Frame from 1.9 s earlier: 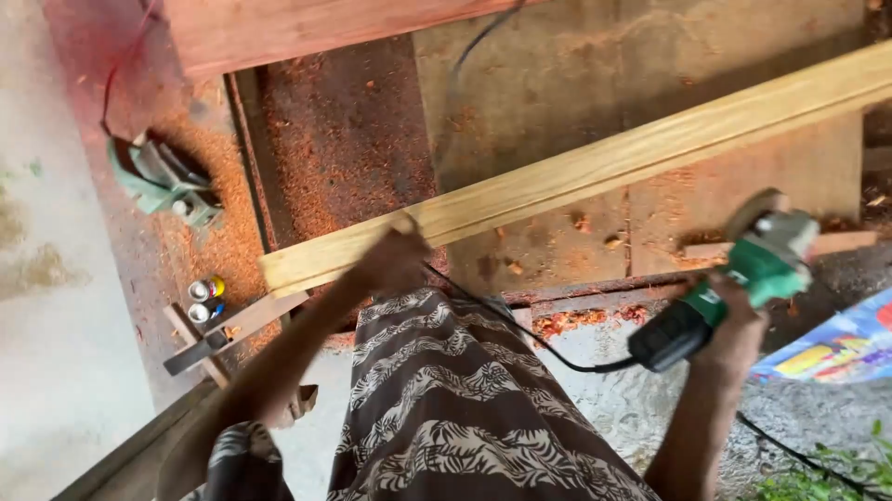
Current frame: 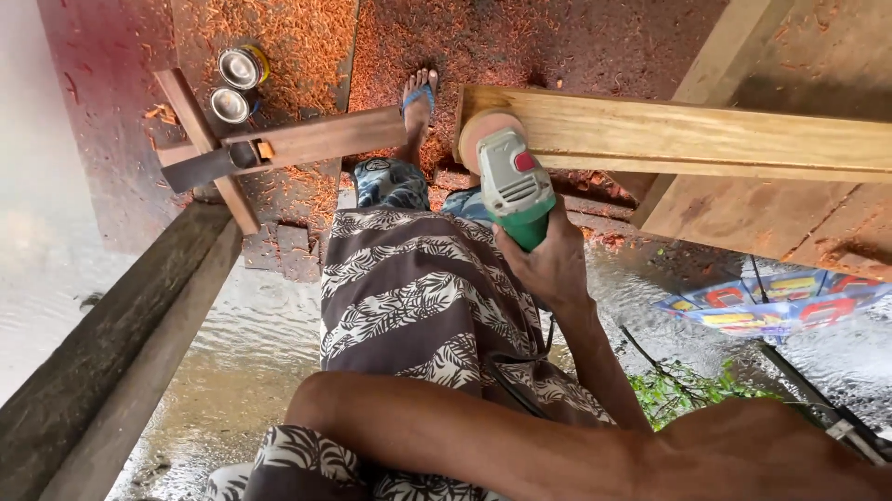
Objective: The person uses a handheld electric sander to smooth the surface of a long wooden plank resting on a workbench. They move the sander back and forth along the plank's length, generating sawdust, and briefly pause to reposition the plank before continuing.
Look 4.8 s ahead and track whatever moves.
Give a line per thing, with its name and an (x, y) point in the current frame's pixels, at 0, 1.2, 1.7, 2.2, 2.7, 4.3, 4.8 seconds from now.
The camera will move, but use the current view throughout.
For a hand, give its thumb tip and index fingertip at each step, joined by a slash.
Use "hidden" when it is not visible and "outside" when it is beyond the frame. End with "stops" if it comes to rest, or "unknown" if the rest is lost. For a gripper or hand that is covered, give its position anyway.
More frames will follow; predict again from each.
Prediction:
green and grey electric sander: (516, 192) (515, 192) (567, 195) (616, 199) (649, 196) (569, 216) (726, 260)
long pale wooden plank: (697, 141) (697, 141) (697, 141) (697, 141) (697, 141) (697, 141) (849, 127)
black power cord: (516, 392) (523, 396) (552, 393) (581, 380) (590, 378) (361, 136) (487, 33)
left hand: (849, 471)/(874, 465) (811, 489)/outside outside/(884, 493) outside/(888, 496) outside (409, 155)/(403, 155) (504, 57)/(493, 61)
right hand: (496, 230)/(534, 190) (503, 233)/(539, 192) (545, 230)/(584, 192) (589, 227)/(654, 186) (615, 224)/(651, 202) (548, 251)/(584, 221) (693, 269)/(707, 275)

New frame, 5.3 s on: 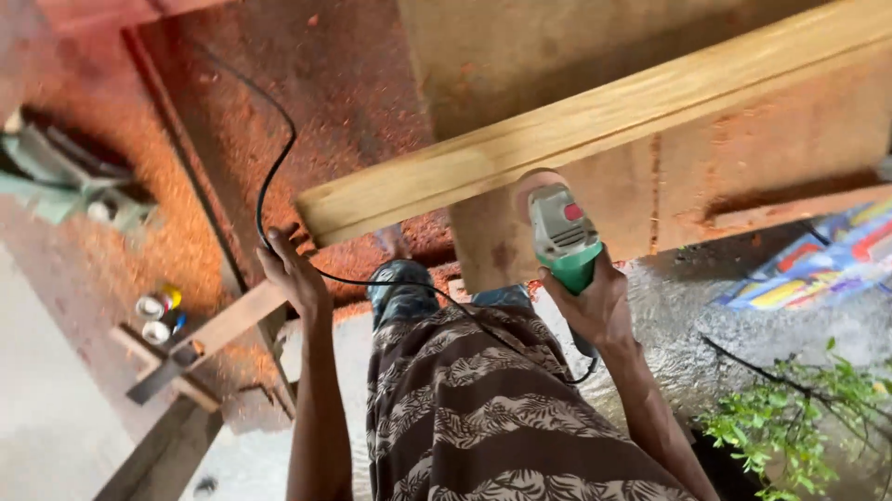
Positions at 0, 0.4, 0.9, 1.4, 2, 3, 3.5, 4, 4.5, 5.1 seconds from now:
green and grey electric sander: (566, 241) (436, 250) (353, 256) (376, 256) (472, 226) (606, 175) (529, 182) (455, 199) (389, 222) (344, 243)
long pale wooden plank: (613, 116) (576, 140) stops
black power cord: (272, 253) (163, 319) (189, 335) (183, 325) (258, 285) (325, 241) (268, 270) (203, 307) (169, 326) (169, 337)
left hand: (271, 236)/(278, 236) (177, 309)/(191, 316) (193, 330)/(221, 342) (195, 322)/(210, 353) (270, 284)/(287, 311) (340, 243)/(357, 263) (282, 269)/(302, 300) (216, 306)/(230, 343) (179, 327)/(198, 360) (180, 336)/(199, 370)
right hand: (539, 273)/(576, 254) (421, 285)/(452, 254) (345, 288)/(365, 244) (378, 290)/(396, 245) (464, 262)/(490, 224) (580, 211)/(611, 183) (508, 218)/(541, 180) (437, 237)/(468, 193) (377, 259)/(406, 214) (341, 276)/(367, 242)

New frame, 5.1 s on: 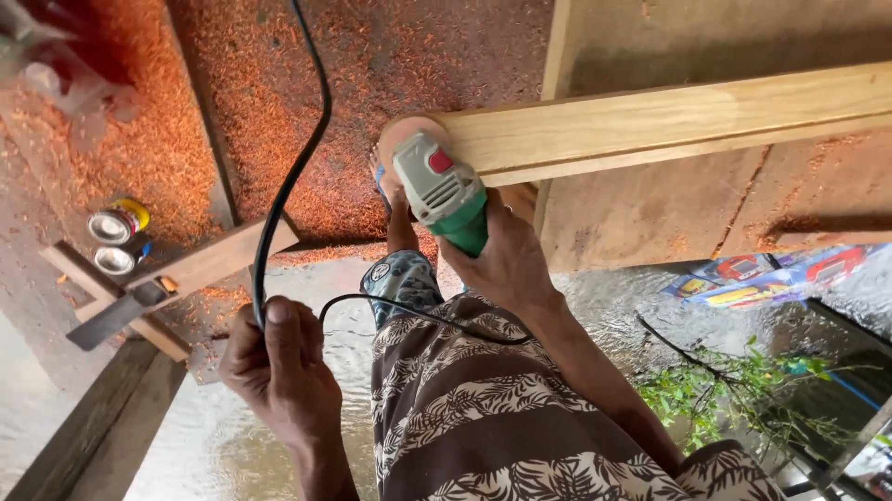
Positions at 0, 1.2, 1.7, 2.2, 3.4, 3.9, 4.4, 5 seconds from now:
green and grey electric sander: (446, 198) (710, 151) (794, 139) (779, 185) (611, 200) (708, 189) (774, 177) (870, 160)
long pale wooden plank: (662, 122) (681, 120) (717, 118) (680, 110) stops
black power cord: (259, 303) (457, 185) (436, 183) (465, 290) (511, 247) (623, 240) (710, 224) (807, 197)
left hand: (280, 305)/(298, 352) (470, 178)/(467, 205) (453, 184)/(454, 222) (474, 300)/(488, 314) (527, 255)/(523, 258) (649, 255)/(625, 245) (742, 244)/(699, 222) (841, 212)/(786, 199)
right hand: (440, 239)/(471, 201) (683, 189)/(713, 163) (764, 172)/(788, 157) (745, 217)/(779, 190) (597, 238)/(631, 208) (696, 226)/(721, 196) (758, 210)/(789, 184) (845, 192)/(878, 159)

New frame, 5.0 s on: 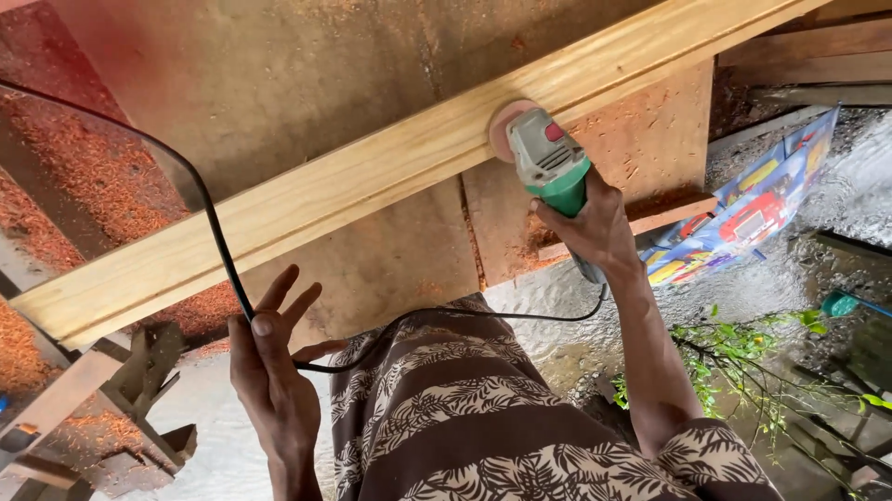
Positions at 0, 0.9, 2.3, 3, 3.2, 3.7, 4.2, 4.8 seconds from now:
green and grey electric sander: (553, 164) (569, 123) (331, 224) (232, 267) (212, 277) (133, 309) (167, 296) (312, 245)
black power cord: (247, 309) (238, 307) outside outside outside outside outside (22, 459)
left hand: (259, 324)/(285, 296) (253, 325)/(247, 278) outside/(6, 486) outside outside outside outside (25, 478)/(89, 447)
right hand: (537, 205)/(568, 159) (545, 169)/(577, 131) (319, 270)/(348, 220) (225, 315)/(257, 261) (206, 323)/(241, 268) (137, 354)/(170, 308) (165, 343)/(204, 299) (310, 287)/(341, 241)

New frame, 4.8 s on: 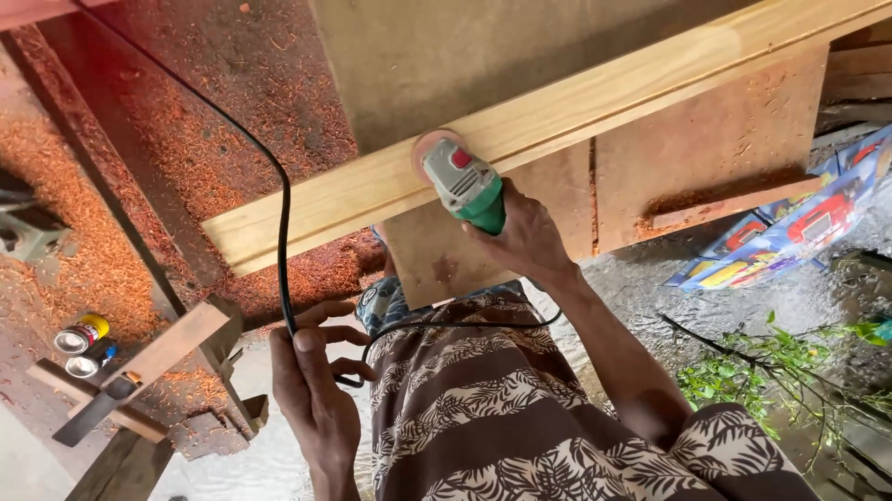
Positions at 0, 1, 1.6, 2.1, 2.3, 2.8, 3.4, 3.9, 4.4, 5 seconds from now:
green and grey electric sander: (467, 186) (662, 114) (764, 61) (821, 44) (829, 41) (804, 71) (730, 96) (652, 128) (582, 158) (515, 187)
black power cord: (290, 320) (539, 223) (605, 186) (656, 169) (656, 168) (633, 184) (532, 241) (471, 274) (393, 303) (318, 333)
left hand: (302, 332)/(330, 323) (561, 230)/(562, 249) (626, 190)/(621, 216) (675, 177)/(669, 209) (674, 178)/(669, 206) (649, 191)/(650, 222) (548, 254)/(560, 272) (485, 284)/(507, 293) (407, 314)/(433, 327) (332, 346)/(371, 332)
right hand: (464, 225)/(490, 186) (656, 153)/(683, 114) (751, 101)/(773, 63) (793, 84)/(814, 63) (796, 84)/(818, 74) (773, 109)/(799, 82) (706, 139)/(731, 106) (638, 166)/(660, 125) (573, 199)/(599, 150) (508, 229)/(535, 192)

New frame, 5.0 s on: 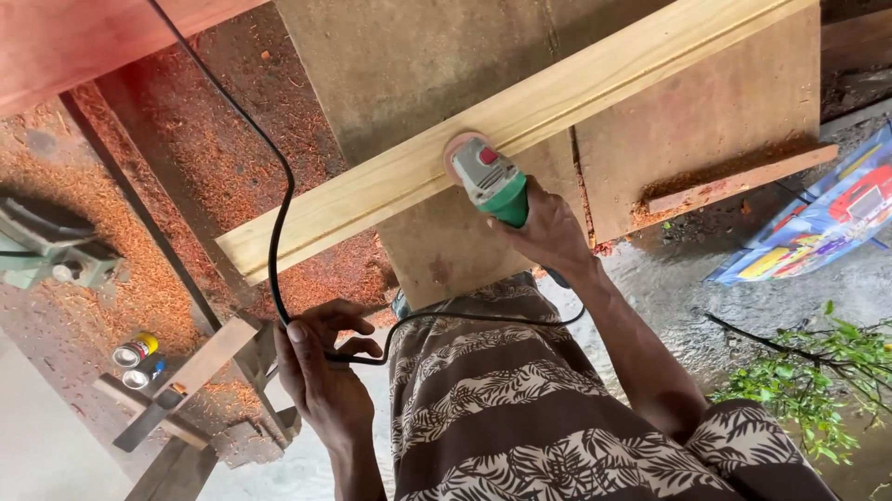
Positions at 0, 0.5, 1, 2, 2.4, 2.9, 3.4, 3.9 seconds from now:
green and grey electric sander: (493, 182) (447, 208) (415, 235) (631, 194) (567, 160) (556, 138) (616, 110) (702, 73)
long pale wooden plank: (557, 97) (557, 97) (538, 106) (505, 90) (495, 125) stops
black power cord: (283, 316) (245, 333) (227, 306) (202, 244) (380, 309) (479, 273) (511, 211) (563, 138)
left hand: (295, 327)/(335, 316) (257, 345)/(302, 337) (270, 292)/(277, 289) (235, 242)/(224, 250) (381, 331)/(405, 320) (486, 288)/(511, 295) (516, 221)/(539, 240) (571, 145)/(591, 174)
right hand: (489, 223)/(515, 186) (444, 245)/(473, 209) (426, 271)/(449, 239) (599, 236)/(644, 205) (564, 201)/(591, 157) (557, 175)/(577, 143) (617, 145)/(635, 114) (704, 111)/(722, 76)

